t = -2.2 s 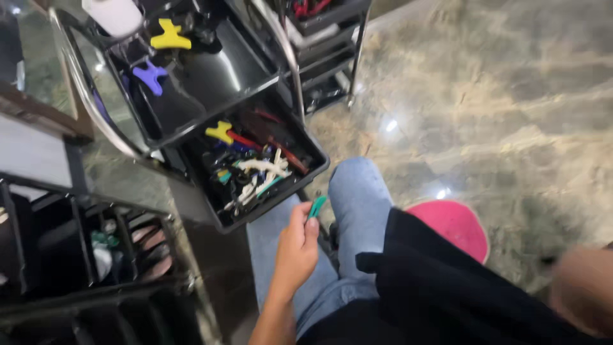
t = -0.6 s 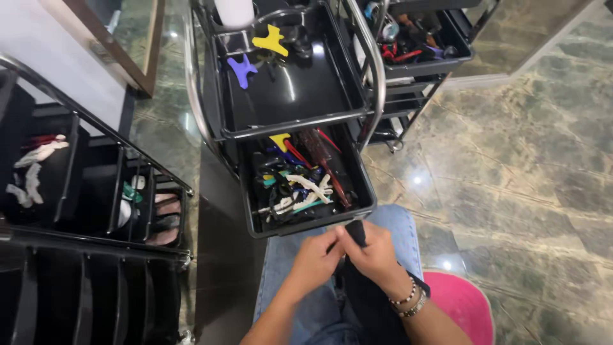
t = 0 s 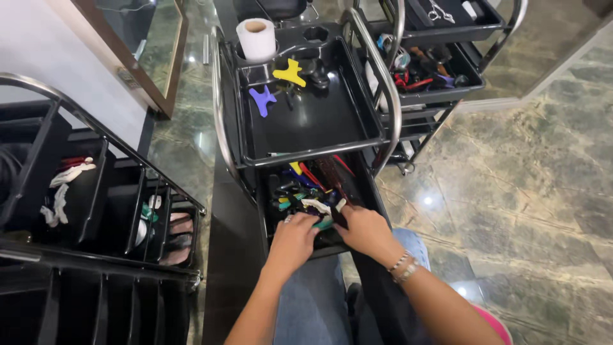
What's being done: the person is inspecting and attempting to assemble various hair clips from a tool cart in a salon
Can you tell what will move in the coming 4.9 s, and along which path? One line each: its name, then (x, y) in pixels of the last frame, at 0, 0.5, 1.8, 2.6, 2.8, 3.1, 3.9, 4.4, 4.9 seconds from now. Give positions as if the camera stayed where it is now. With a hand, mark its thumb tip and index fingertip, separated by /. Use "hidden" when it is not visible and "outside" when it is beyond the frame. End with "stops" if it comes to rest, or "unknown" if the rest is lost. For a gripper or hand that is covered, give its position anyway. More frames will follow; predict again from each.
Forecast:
black cloth: (385, 292) (385, 249) (345, 202) (356, 213) (354, 215) (360, 222) (358, 217) (361, 214) (348, 215)
purple butterfly hair clip: (262, 99) (262, 99) (262, 99) (297, 102) (292, 98) (302, 104) (305, 112) (306, 103) (287, 94)
left hand: (317, 233)/(321, 225) (322, 138)/(318, 134) (289, 122)/(278, 98) (299, 117)/(296, 101) (293, 105)/(293, 91) (304, 112)/(303, 99) (311, 120)/(320, 102) (313, 115)/(321, 99) (294, 107)/(293, 86)
right hand: (337, 229)/(345, 221) (330, 137)/(334, 124) (304, 133)/(289, 112) (306, 120)/(321, 118) (307, 120)/(312, 119) (326, 101)/(327, 94) (315, 124)/(318, 117) (308, 116)/(312, 100) (288, 108)/(287, 95)

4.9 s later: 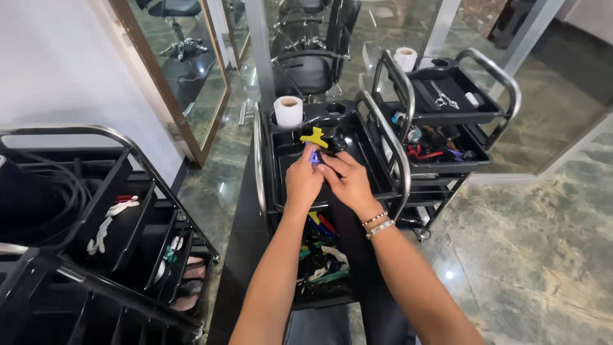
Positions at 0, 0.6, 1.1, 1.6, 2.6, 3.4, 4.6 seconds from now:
black cloth: (364, 268) (367, 271) (369, 266) (369, 269) (372, 329) outside (336, 336)
purple butterfly hair clip: (315, 158) (317, 162) (313, 163) (316, 167) (342, 249) (362, 312) (297, 317)
left hand: (321, 170)/(321, 153) (317, 174)/(323, 160) (318, 170)/(327, 157) (326, 170)/(331, 159) (337, 265)/(367, 252) (376, 315)/(396, 292) (283, 322)/(297, 302)
right hand: (316, 170)/(317, 160) (324, 170)/(322, 166) (324, 174)/(323, 169) (329, 172)/(327, 170) (349, 281)/(354, 276) (379, 321)/(381, 312) outside/(327, 324)

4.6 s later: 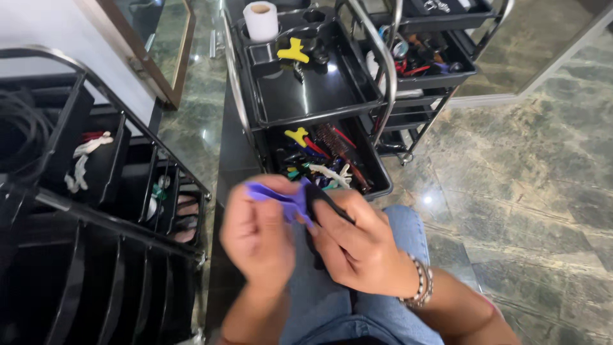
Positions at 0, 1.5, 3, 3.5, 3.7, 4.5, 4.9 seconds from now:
black cloth: (324, 216) (339, 251) (317, 268) (320, 269) (316, 264) (313, 267) (318, 268)
purple butterfly hair clip: (285, 199) (336, 207) (317, 190) (321, 189) (311, 191) (313, 200) (314, 193)
left hand: (272, 202)/(284, 189) (328, 203)/(333, 183) (303, 191)/(318, 182) (304, 197)/(318, 190) (301, 196)/(315, 190) (294, 193)/(317, 187) (315, 203)/(317, 191)
right hand: (318, 227)/(315, 206) (346, 216)/(348, 209) (328, 250)/(316, 214) (333, 252)/(322, 206) (330, 256)/(321, 209) (327, 265)/(307, 218) (331, 252)/(330, 200)

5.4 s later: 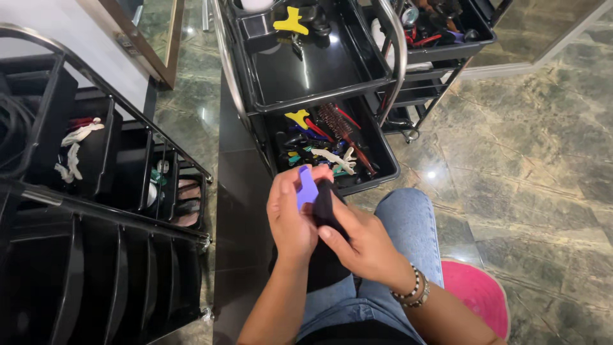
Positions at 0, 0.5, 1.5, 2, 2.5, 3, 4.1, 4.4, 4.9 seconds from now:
purple butterfly hair clip: (306, 188) (309, 214) (296, 239) (289, 236) (307, 241) (323, 239) (314, 198) (295, 191) (313, 209)
left hand: (288, 188)/(310, 177) (268, 194)/(318, 192) (274, 185)/(306, 219) (288, 180)/(313, 228) (289, 187)/(337, 226) (300, 184)/(336, 227) (281, 182)/(320, 176) (288, 181)/(306, 169) (285, 186)/(311, 201)
right hand: (326, 234)/(321, 191) (324, 239)/(331, 225) (321, 270)/(323, 237) (304, 280)/(307, 248) (305, 275)/(311, 235) (339, 248)/(341, 225) (336, 211)/(335, 183) (311, 223)/(302, 194) (328, 215)/(328, 191)

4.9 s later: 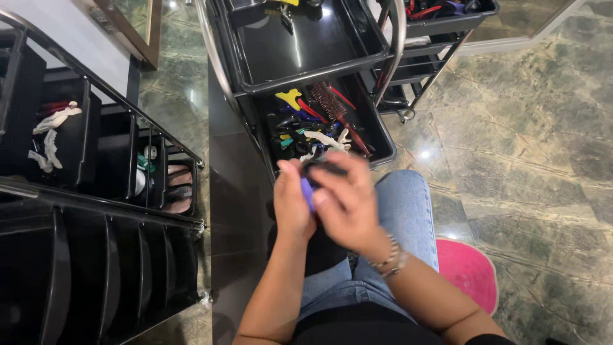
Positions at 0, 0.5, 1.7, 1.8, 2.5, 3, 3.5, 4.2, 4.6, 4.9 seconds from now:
black cloth: (324, 244) (327, 236) (319, 193) (324, 177) (333, 141) (334, 143) (335, 142) (336, 136) (337, 195) (344, 177)
purple butterfly hair clip: (307, 192) (316, 191) (297, 155) stops
long black hair clip: (287, 19) (287, 19) (287, 19) (287, 19) hidden hidden hidden (306, 40) (313, 164) (318, 175)
yellow butterfly hair clip: outside outside outside outside outside outside (258, 2) stops
left hand: (278, 168)/(306, 183) (289, 171)/(305, 193) (311, 123)/(313, 114) (312, 90)/(312, 86) (282, 25)/outside (286, 28)/(286, 20) (285, 26)/(281, 15) (303, 34)/(313, 38) (307, 144)/(321, 163) (317, 170)/(325, 157)
right hand: (323, 197)/(323, 173) (318, 199)/(320, 186) (310, 119)/(307, 114) (313, 83)/(311, 79) (279, 27)/(293, 9) (282, 31)/(286, 13) (285, 32)/outside (335, 25)/(347, 10) (320, 148)/(322, 131) (325, 168)/(322, 151)

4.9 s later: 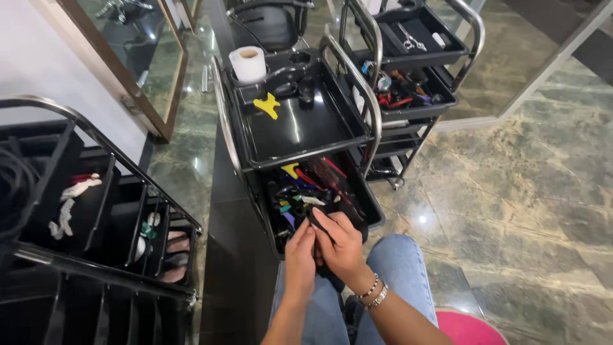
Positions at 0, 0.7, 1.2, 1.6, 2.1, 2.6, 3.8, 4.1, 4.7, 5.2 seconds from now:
black cloth: (337, 240) (334, 241) (350, 243) (347, 242) (333, 255) (333, 271) (334, 253) (337, 267) (330, 293) (333, 282)
long black hair clip: (314, 240) (312, 258) (333, 252) (326, 253) (308, 256) (306, 250) (298, 247) (294, 255) (306, 253) (307, 252)
left hand: (313, 234)/(320, 223) (305, 240)/(317, 260) (329, 241)/(326, 215) (322, 237)/(321, 213) (314, 234)/(319, 210) (308, 235)/(316, 215) (297, 235)/(292, 211) (292, 236)/(302, 217) (300, 233)/(317, 236) (303, 235)/(313, 221)
right hand: (320, 232)/(317, 217) (325, 241)/(322, 231) (342, 222)/(345, 218) (333, 228)/(336, 219) (325, 247)/(322, 240) (323, 244)/(314, 242) (309, 281)/(303, 274) (309, 297)/(307, 283) (315, 276)/(312, 270) (311, 277)/(313, 271)

